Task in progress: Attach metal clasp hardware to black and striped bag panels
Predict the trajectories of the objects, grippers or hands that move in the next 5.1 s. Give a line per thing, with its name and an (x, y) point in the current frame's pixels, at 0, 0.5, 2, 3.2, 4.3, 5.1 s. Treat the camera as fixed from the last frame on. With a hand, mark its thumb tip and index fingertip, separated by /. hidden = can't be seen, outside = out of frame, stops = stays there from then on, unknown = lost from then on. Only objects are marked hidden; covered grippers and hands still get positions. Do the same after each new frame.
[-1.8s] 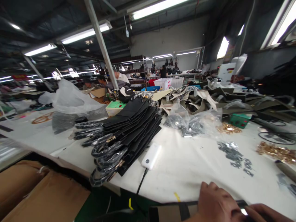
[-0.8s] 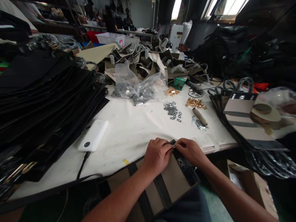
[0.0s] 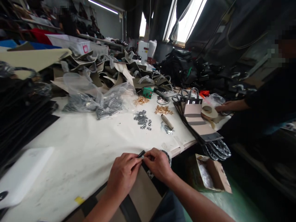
tan and black striped bag panel: (127, 200) (127, 201) outside (126, 203) (124, 211) (120, 213)
right hand: (146, 158)/(144, 158) (146, 158)/(144, 159) (147, 158)/(150, 162) (148, 160)/(145, 160) (148, 156)/(147, 160) (147, 157)/(149, 162)

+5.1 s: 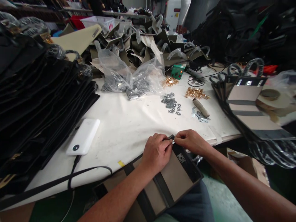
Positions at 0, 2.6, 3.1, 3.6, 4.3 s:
tan and black striped bag panel: (153, 182) (173, 151) (172, 149) (173, 152) (172, 158)
right hand: (177, 141)/(179, 146) (175, 143)/(171, 139) (172, 143)/(170, 140) (175, 139)/(172, 141) (174, 139)/(173, 139)

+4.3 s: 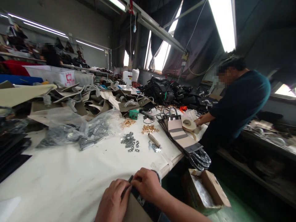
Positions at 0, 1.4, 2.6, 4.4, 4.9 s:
tan and black striped bag panel: (133, 208) outside outside outside outside
hand tool with wrapped handle: (154, 141) (152, 138) (139, 167) (139, 172) (129, 185)
left hand: (131, 187)/(131, 187) (130, 188)/(131, 190) (132, 191)/(131, 192) (130, 195)/(127, 197) (130, 195)/(124, 201)
right hand: (134, 181)/(133, 182) (152, 140)/(153, 136) (140, 156)/(141, 163) (133, 169)/(136, 178) (124, 184)/(128, 193)

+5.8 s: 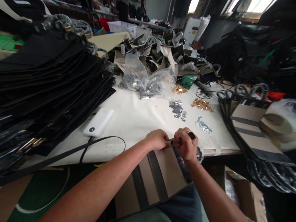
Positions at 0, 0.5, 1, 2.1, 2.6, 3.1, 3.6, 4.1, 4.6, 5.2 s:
tan and black striped bag panel: (152, 175) (151, 175) (151, 176) (141, 170) (142, 169) (142, 168) (143, 166) (155, 162) (170, 165) (152, 163)
hand tool with wrapped handle: (185, 138) (189, 138) (210, 176) (192, 183) (198, 185) (193, 185) (194, 186) (186, 190) (196, 191) (186, 160)
small silver metal clasp plate: hidden hidden (175, 143) (169, 139) (168, 143) (169, 141) (170, 140) (177, 139) (184, 139) (176, 140)
left hand: (170, 145)/(167, 146) (171, 144)/(168, 145) (171, 145)/(169, 143) (178, 191)/(179, 162) (173, 186)/(177, 163) (180, 197)/(181, 164) (178, 191)/(180, 162) (168, 179)/(178, 158) (178, 182)/(180, 157) (170, 181)/(179, 159)
right hand: (182, 131)/(182, 140) (184, 134)/(183, 142) (196, 167)/(200, 173) (187, 168)/(185, 166) (184, 167)/(181, 167) (184, 171)/(182, 165) (187, 170)/(186, 169) (176, 182)/(180, 168) (186, 187)/(190, 168) (181, 157)/(179, 156)

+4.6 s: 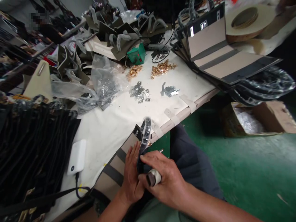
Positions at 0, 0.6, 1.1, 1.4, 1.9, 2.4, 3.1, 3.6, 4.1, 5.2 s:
tan and black striped bag panel: (118, 171) (113, 176) (119, 172) (119, 173) (123, 173) (123, 173) (125, 172) (124, 175) (125, 172) (124, 171)
hand tool with wrapped handle: (154, 178) (157, 144) (143, 113) (134, 114) (167, 148) (169, 141) (143, 135) (143, 134) (141, 134) (144, 134)
small silver metal clasp plate: (136, 131) (133, 135) (137, 137) (136, 137) (137, 136) (136, 135) (137, 135) (135, 137) (136, 135) (137, 135)
left hand: (146, 174)/(141, 150) (135, 180)/(133, 156) (147, 182)/(147, 156) (155, 179)/(151, 153) (159, 178)/(152, 151) (159, 174)/(151, 148) (159, 175)/(150, 148) (159, 178)/(150, 150) (159, 175)/(148, 146) (159, 175)/(148, 145)
right hand: (145, 180)/(139, 162) (150, 145)/(150, 144) (140, 122)/(140, 121) (125, 123)/(127, 117) (158, 149)/(159, 143) (155, 145)/(162, 140) (139, 123)/(144, 131) (138, 122)/(143, 131) (135, 127)/(142, 134) (139, 119)/(146, 127)

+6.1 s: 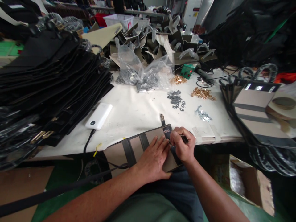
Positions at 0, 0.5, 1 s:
hand tool with wrapped handle: (183, 139) (188, 136) (169, 147)
right hand: (175, 130)/(178, 140) (177, 129)/(180, 139) (158, 142)/(162, 149)

